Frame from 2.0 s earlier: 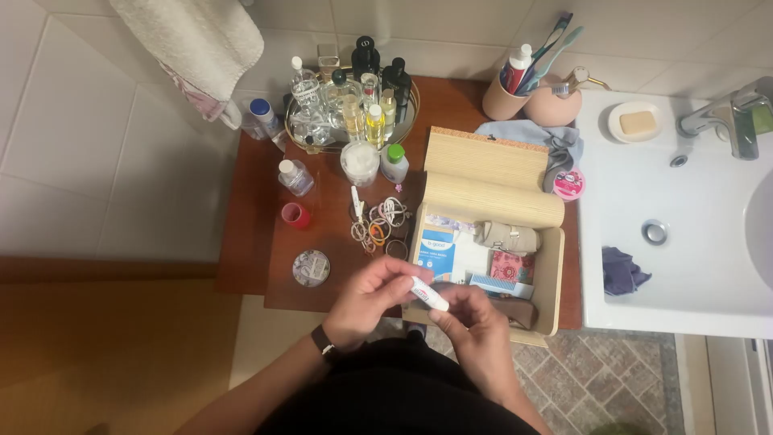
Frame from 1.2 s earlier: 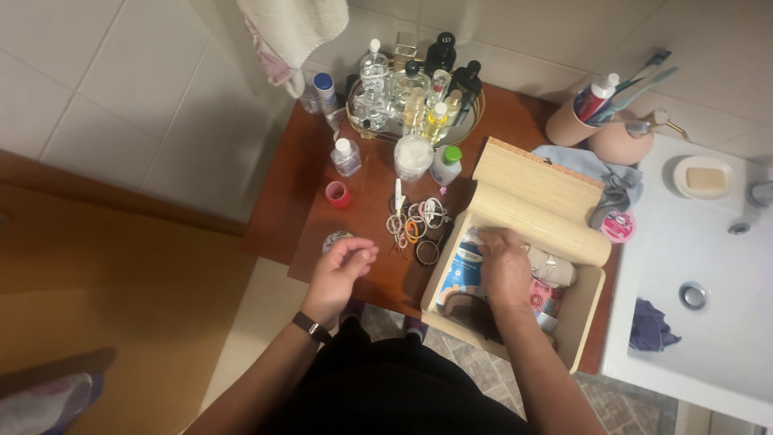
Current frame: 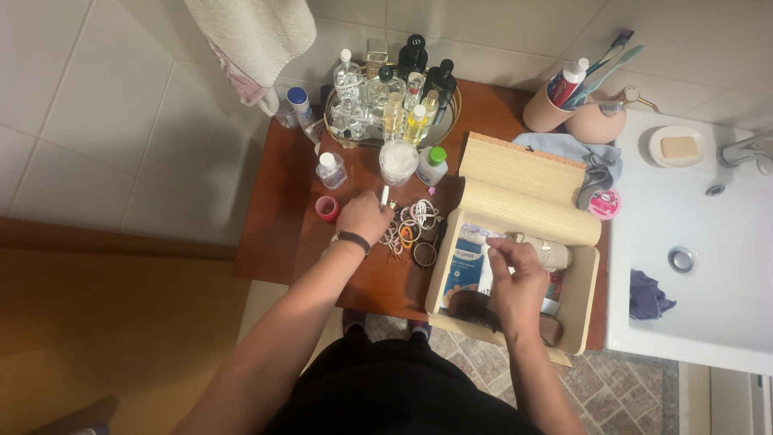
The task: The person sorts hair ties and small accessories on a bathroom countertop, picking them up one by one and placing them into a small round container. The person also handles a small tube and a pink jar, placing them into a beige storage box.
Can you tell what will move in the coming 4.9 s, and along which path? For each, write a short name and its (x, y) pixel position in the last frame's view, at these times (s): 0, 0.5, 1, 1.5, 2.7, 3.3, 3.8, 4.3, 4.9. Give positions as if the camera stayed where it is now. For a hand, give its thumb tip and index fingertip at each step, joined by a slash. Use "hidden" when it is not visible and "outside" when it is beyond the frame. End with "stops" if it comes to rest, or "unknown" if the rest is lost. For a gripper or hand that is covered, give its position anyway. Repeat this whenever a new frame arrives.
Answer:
slim white cosmetic stick: (385, 197) (459, 252) (475, 270) (496, 280) hidden hidden hidden hidden hidden
left hand: (388, 208)/(379, 210) (443, 262)/(448, 255) (393, 194)/(462, 187) (409, 194)/(479, 192) (414, 196)/(486, 197) (425, 201)/(494, 204) (431, 209)/(502, 215) (436, 209)/(493, 212) (330, 219)/(370, 238)
right hand: (496, 252)/(492, 240) (463, 250)/(454, 237) (468, 286)/(473, 259) (504, 280)/(471, 256) (472, 291)/(460, 270) (481, 287)/(457, 279) (471, 281)/(466, 272) (484, 272)/(472, 265) (473, 238)/(475, 229)

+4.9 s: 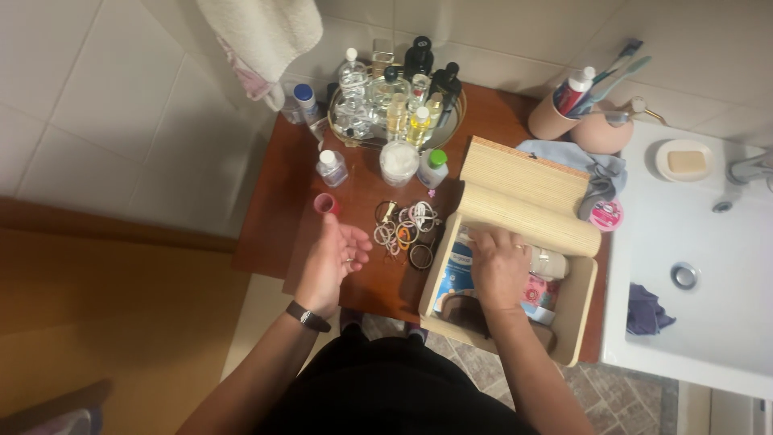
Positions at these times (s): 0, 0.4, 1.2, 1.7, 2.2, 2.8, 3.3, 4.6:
left hand: (326, 217)/(365, 238) (396, 229)/(400, 222) (379, 214)/(386, 206) (351, 250)/(362, 234) (360, 252)/(380, 237) (369, 254)/(370, 250) (372, 256)/(371, 241) (369, 254)/(378, 240)
right hand: (471, 244)/(473, 235) (470, 242)/(472, 232) (475, 253)/(471, 245) (420, 244)/(418, 239) (381, 281)/(381, 261) (401, 247)/(399, 243) (410, 234)/(411, 229) (419, 236)/(419, 223)

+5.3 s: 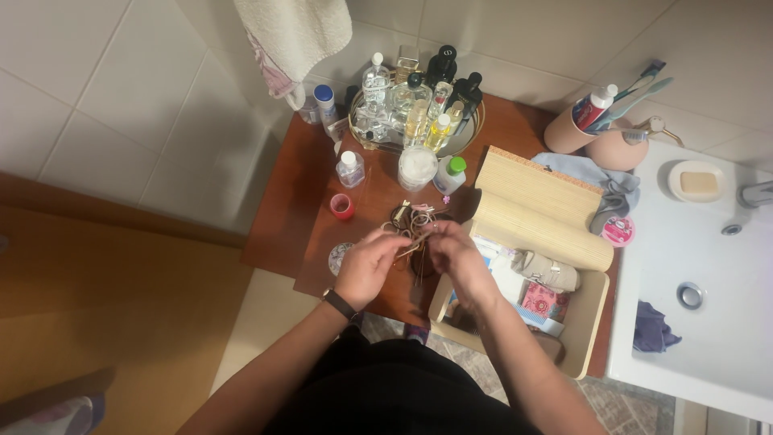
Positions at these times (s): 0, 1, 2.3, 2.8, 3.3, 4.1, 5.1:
small nail scissors: (418, 239) (473, 246) (505, 286) stops
thin metal tweezers: (419, 272) (419, 272) (419, 272) (419, 272) (419, 272) (420, 265) (498, 271)
left hand: (390, 249)/(410, 242) (456, 249)/(455, 234) (433, 261)/(435, 251) (415, 255)/(418, 244) (403, 271)/(400, 267) (422, 285)/(411, 283) (396, 262)/(395, 254)
right hand: (435, 246)/(424, 233) (484, 249)/(472, 233) (503, 271)/(504, 265) (519, 268)/(518, 262) (493, 276)/(494, 271) (500, 270)/(503, 268) (517, 294)/(521, 287)

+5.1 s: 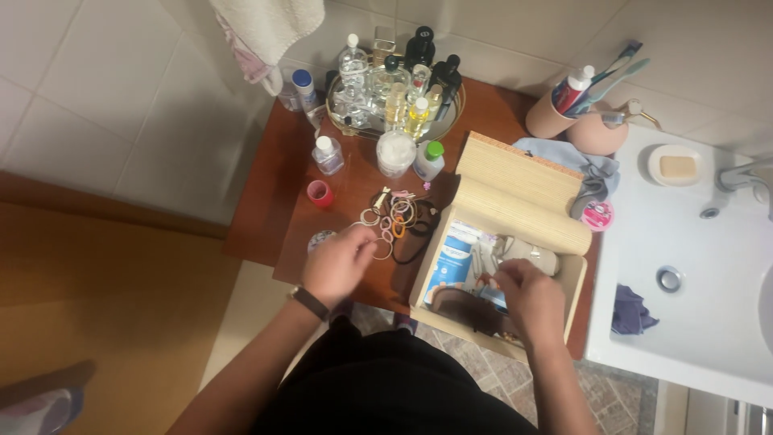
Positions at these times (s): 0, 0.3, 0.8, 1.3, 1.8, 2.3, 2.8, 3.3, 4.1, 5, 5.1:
cream hair clip: (382, 197) (382, 197) (382, 197) (382, 209) (406, 255) (512, 268) hidden hidden hidden hidden hidden
brown hair clip: hidden hidden hidden hidden hidden hidden hidden hidden hidden (451, 212) (466, 230)
left hand: (374, 248)/(373, 240) (347, 239)/(348, 236) (382, 208)/(372, 202) (370, 208)/(367, 215) (393, 247)/(392, 252) (399, 240)/(402, 242) (377, 228)/(377, 218) (392, 209)/(386, 209) (362, 239)/(364, 233) (380, 220)/(380, 222) (380, 220)/(378, 221)
right hand: (496, 277)/(500, 270) (485, 263)/(488, 262) (479, 261)/(486, 260) (453, 247)/(455, 245) (426, 264)/(424, 259) (509, 278)/(508, 279) (498, 274)/(498, 276) (503, 267)/(508, 270) (419, 197)/(418, 199) (465, 212)/(465, 206) (494, 224)/(490, 221)

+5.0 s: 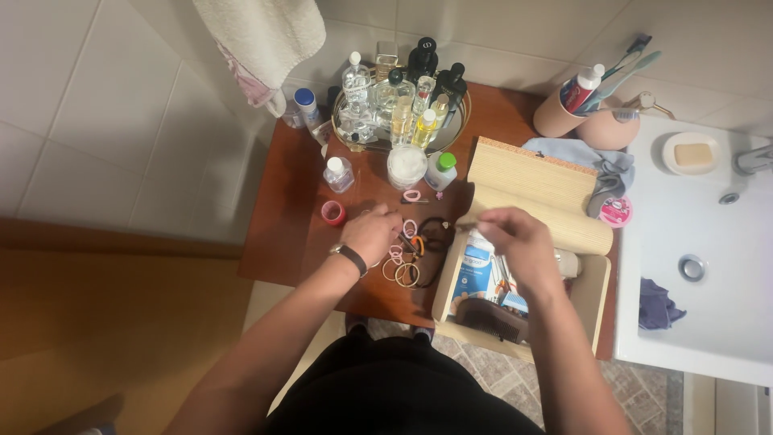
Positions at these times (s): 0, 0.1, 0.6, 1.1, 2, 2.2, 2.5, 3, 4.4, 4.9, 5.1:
brown hair clip: (469, 225) (485, 242) (557, 264) (495, 297) (513, 267) hidden hidden hidden hidden hidden hidden
small dark hair clip: (412, 201) (412, 201) (412, 201) (412, 201) (412, 201) (412, 201) (412, 201) hidden (486, 232) stops
left hand: (395, 235)/(395, 236) (395, 235)/(393, 236) (408, 235)/(405, 237) (506, 280)/(496, 278) (403, 247)/(402, 237) (393, 247)/(392, 238) (382, 231)/(386, 226) (419, 212)/(420, 206) (348, 256)/(350, 250) (408, 204)/(420, 196) (392, 221)/(399, 216)
right hand: (483, 224)/(482, 217) (514, 234)/(509, 231) (543, 270)/(542, 248) (492, 301)/(491, 282) (508, 285)/(518, 271) (511, 286)/(526, 271) (519, 281)/(528, 272) (512, 264)/(514, 258) (492, 242)/(501, 239) (505, 249)/(498, 243) (521, 249)/(518, 244)

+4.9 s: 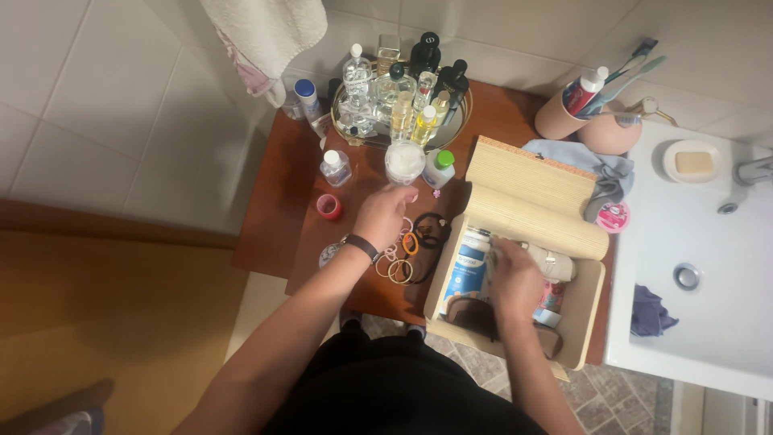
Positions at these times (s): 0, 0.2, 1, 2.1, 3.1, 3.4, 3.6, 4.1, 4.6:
hair pin with pink flower: (436, 193) (436, 193) hidden (507, 252) hidden hidden hidden hidden hidden
small gold hair clip: hidden hidden hidden hidden (444, 226) (476, 248) hidden hidden hidden
white hair ties: (366, 248) (366, 248) (366, 248) (366, 248) (366, 248) (366, 248) (372, 250) (384, 246) (380, 252)
white snap hair clip: (363, 245) (363, 245) (363, 245) hidden hidden hidden (374, 241) (382, 238) (430, 248)
left hand: (403, 201)/(416, 194) (387, 218)/(394, 213) (339, 260)/(344, 254) (419, 235)/(425, 228) (394, 228)/(397, 219) (365, 263)/(359, 238) (367, 245)/(367, 240) (376, 244)/(379, 242) (375, 256)/(374, 251)
right hand: (500, 250)/(492, 244) (515, 251)/(512, 246) (431, 202)/(434, 201) (516, 257)/(505, 256) (451, 226)/(445, 223) (484, 256)/(478, 248) (488, 263)/(476, 251) (439, 258)/(428, 256) (446, 247)/(442, 249)

